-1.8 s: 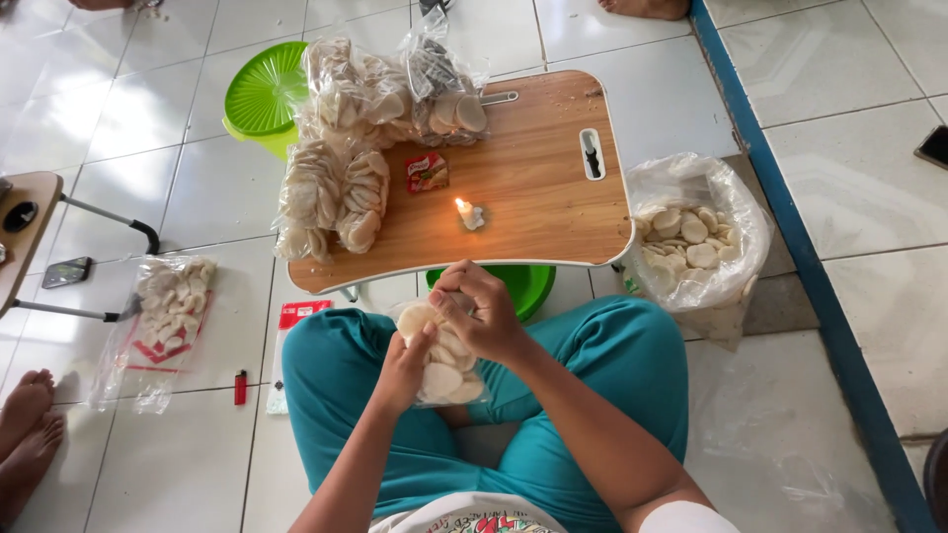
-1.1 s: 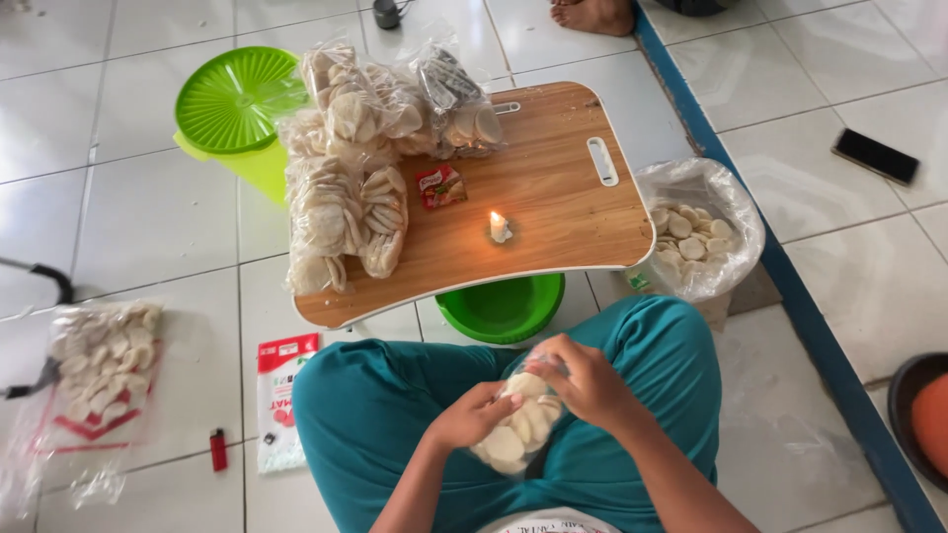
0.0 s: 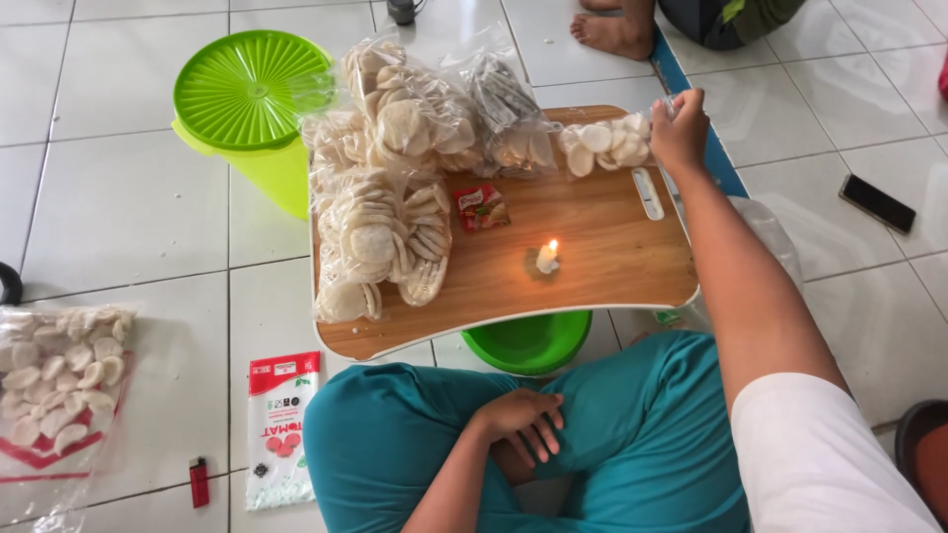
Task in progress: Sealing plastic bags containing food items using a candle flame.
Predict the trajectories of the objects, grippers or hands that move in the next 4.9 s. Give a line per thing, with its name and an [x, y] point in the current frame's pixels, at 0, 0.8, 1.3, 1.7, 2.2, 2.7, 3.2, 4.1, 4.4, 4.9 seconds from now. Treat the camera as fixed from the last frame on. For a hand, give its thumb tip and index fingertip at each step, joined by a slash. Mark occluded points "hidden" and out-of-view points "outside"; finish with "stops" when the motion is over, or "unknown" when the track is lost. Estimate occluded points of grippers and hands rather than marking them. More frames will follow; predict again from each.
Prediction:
clear bag of gray stick crackers: [499, 90] [499, 90] [508, 66] [599, 239] [565, 429] [565, 444] [590, 480] [578, 449] [597, 431] [568, 340]
left hand: [562, 395]/[558, 430] [557, 395]/[549, 427] [558, 388]/[553, 420] [564, 403]/[566, 414] [549, 434]/[554, 417] [579, 438]/[582, 425] [563, 443]/[593, 443] [596, 458]/[588, 406] [601, 410]/[608, 404] [562, 296]/[566, 304]
right hand: [661, 103]/[674, 105] [522, 56]/[574, 96] [505, 64]/[541, 72] [622, 309]/[625, 197] [593, 492]/[578, 421] [605, 429]/[596, 420] [633, 426]/[621, 442] [602, 429]/[601, 432] [628, 409]/[623, 408] [585, 299]/[586, 292]

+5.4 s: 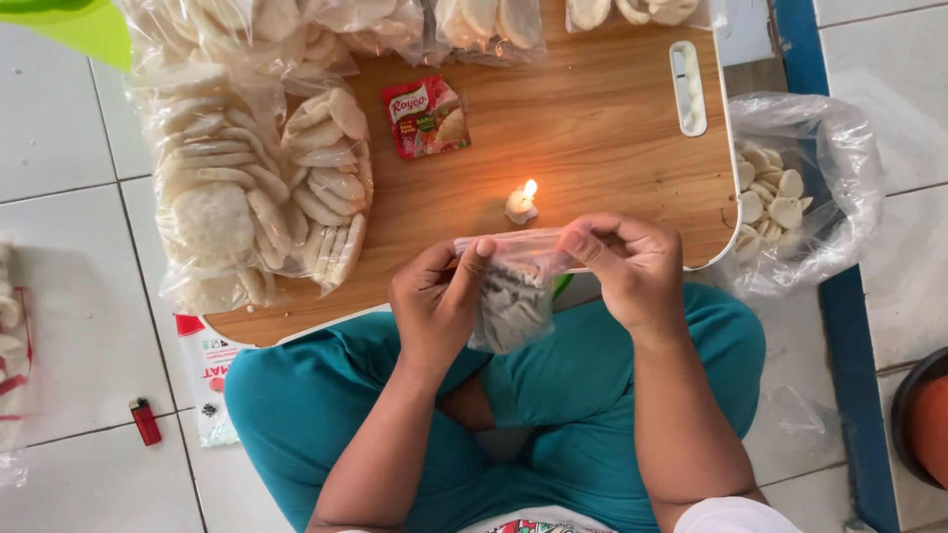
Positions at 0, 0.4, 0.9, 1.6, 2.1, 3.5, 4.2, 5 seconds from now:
clear bag of gray stick crackers: [512, 296] [509, 295] [530, 302] [494, 303] [500, 300] [565, 305] [502, 312] [540, 320]
left hand: [483, 241]/[490, 248] [468, 230]/[482, 243] [491, 253]/[489, 251] [433, 241]/[453, 244] [440, 230]/[451, 240] [526, 218]/[535, 230] [442, 231]/[451, 253] [504, 221]/[508, 243]
right hand: [568, 230]/[563, 237] [575, 217]/[567, 220] [579, 210]/[571, 206] [544, 223]/[555, 217] [553, 214]/[565, 212] [642, 224]/[656, 226] [556, 215]/[570, 217] [623, 241]/[637, 246]

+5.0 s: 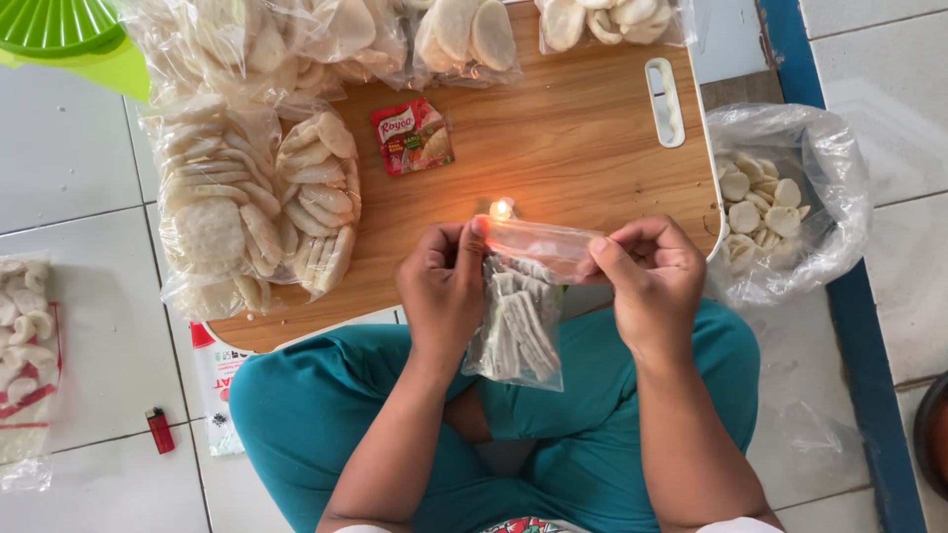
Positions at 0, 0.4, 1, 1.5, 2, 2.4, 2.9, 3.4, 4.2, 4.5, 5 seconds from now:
clear bag of gray stick crackers: [518, 314] [516, 308] [480, 346] [520, 522] [509, 528] [525, 506] [821, 292] [611, 78] [535, 99] stops
clear bag of oval white crackers: [465, 36] [465, 36] [465, 36] [465, 36] [465, 36] [465, 36] [465, 36] [465, 36] [465, 36] [465, 36] [546, 192]
left hand: [478, 219]/[485, 241] [465, 219]/[477, 242] [430, 310]/[445, 316] [455, 462]/[494, 437] [451, 459]/[482, 457] [443, 439]/[520, 410] [522, 382]/[515, 395] [510, 378]/[504, 398] [493, 356]/[484, 385] [490, 363]/[481, 391] [492, 358]/[489, 380]
right hand: [599, 237]/[613, 242] [587, 229]/[602, 234] [538, 310]/[539, 286] [490, 497]/[490, 482] [478, 482]/[487, 472] [553, 479]/[559, 465] outside [709, 47]/outside [577, 80]/outside outside unknown

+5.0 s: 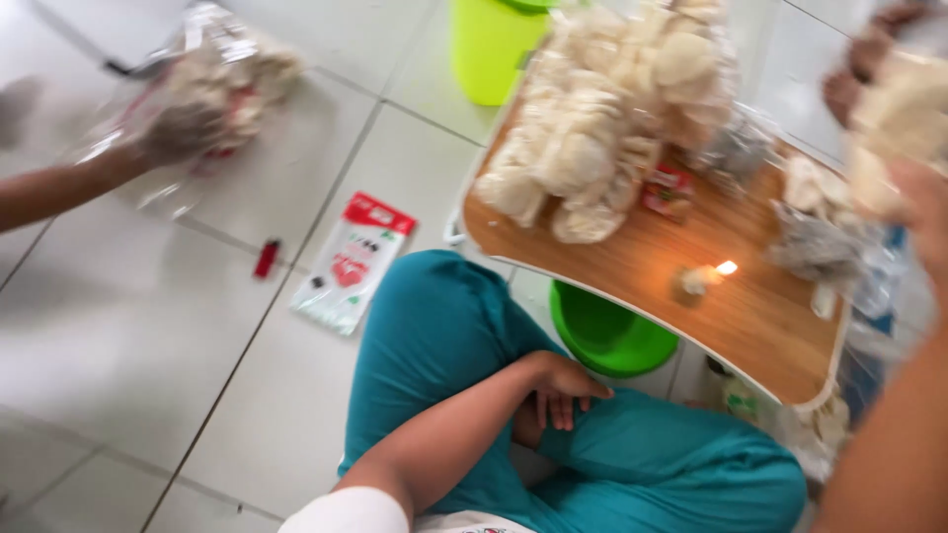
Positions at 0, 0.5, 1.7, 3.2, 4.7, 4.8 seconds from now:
clear bag of oval white crackers: [693, 283] [677, 396] [610, 416] [622, 418] [620, 444] [609, 431]
left hand: [611, 390]/[580, 411] [593, 367]/[629, 366] [601, 424]/[623, 423] [609, 430]/[634, 436] [606, 465]/[641, 469] [627, 489]/[650, 454]

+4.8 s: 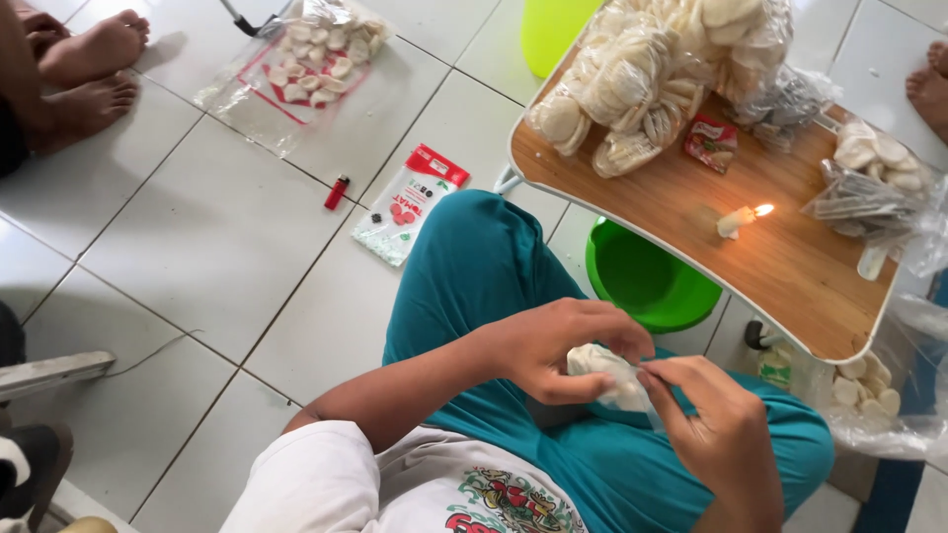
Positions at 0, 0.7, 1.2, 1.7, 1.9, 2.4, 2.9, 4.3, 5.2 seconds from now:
clear bag of oval white crackers: [612, 376] [613, 370] [621, 364] [746, 348] [786, 334] [712, 290] [695, 276] [707, 270] [727, 308]
left hand: [610, 386]/[640, 360] [600, 346]/[623, 343] [622, 339]/[633, 332] [731, 291]/[743, 287] [800, 256]/[825, 267] [735, 219]/[718, 255] [703, 230]/[696, 238] [710, 217]/[710, 230] [743, 245]/[741, 262]
right hand: [644, 386]/[650, 372] [660, 383]/[663, 367] [656, 366]/[665, 366] [811, 375]/[815, 369] [876, 342]/[877, 335] [763, 285]/[760, 280] [745, 277]/[740, 271] [756, 255]/[746, 257] [794, 297]/[789, 302]

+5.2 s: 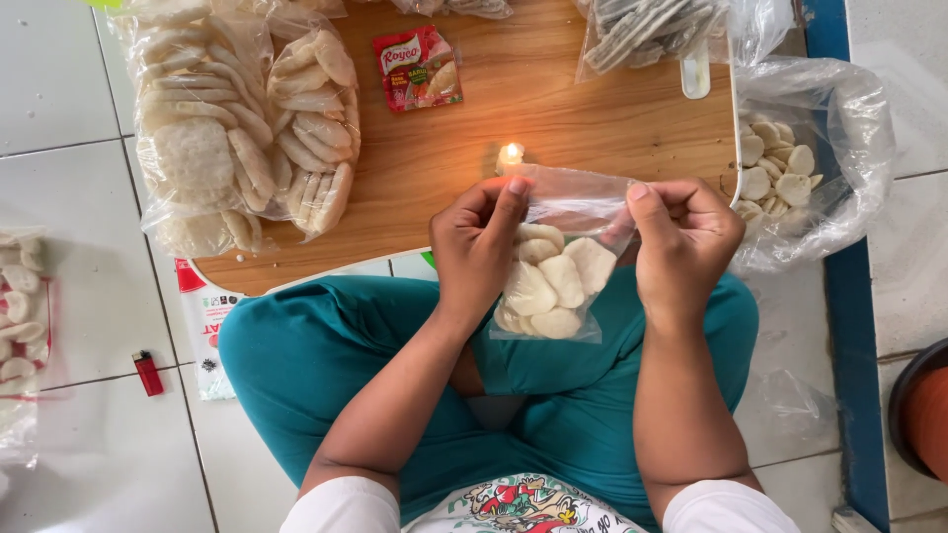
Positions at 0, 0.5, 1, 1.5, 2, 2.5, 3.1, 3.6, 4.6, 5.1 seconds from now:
clear bag of oval white crackers: [555, 266] [559, 265] [492, 260] [519, 263] [544, 263] [485, 271] [542, 267] [458, 327] [372, 488] [414, 476]
left hand: [519, 179]/[535, 197] [520, 178]/[532, 201] [433, 194]/[452, 215] [463, 188]/[478, 208] [489, 180]/[501, 209] [417, 197]/[436, 223] [480, 182]/[493, 212] [427, 283]/[428, 284] [302, 481]/[359, 416] [359, 410]/[402, 397]
right hand: [633, 182]/[632, 190] [641, 179]/[641, 188] [548, 161]/[545, 173] [584, 167]/[579, 180] [614, 163]/[612, 170] [537, 158]/[535, 171] [606, 162]/[601, 170] [503, 254]/[512, 234] [364, 444]/[377, 441] [357, 426]/[379, 416]

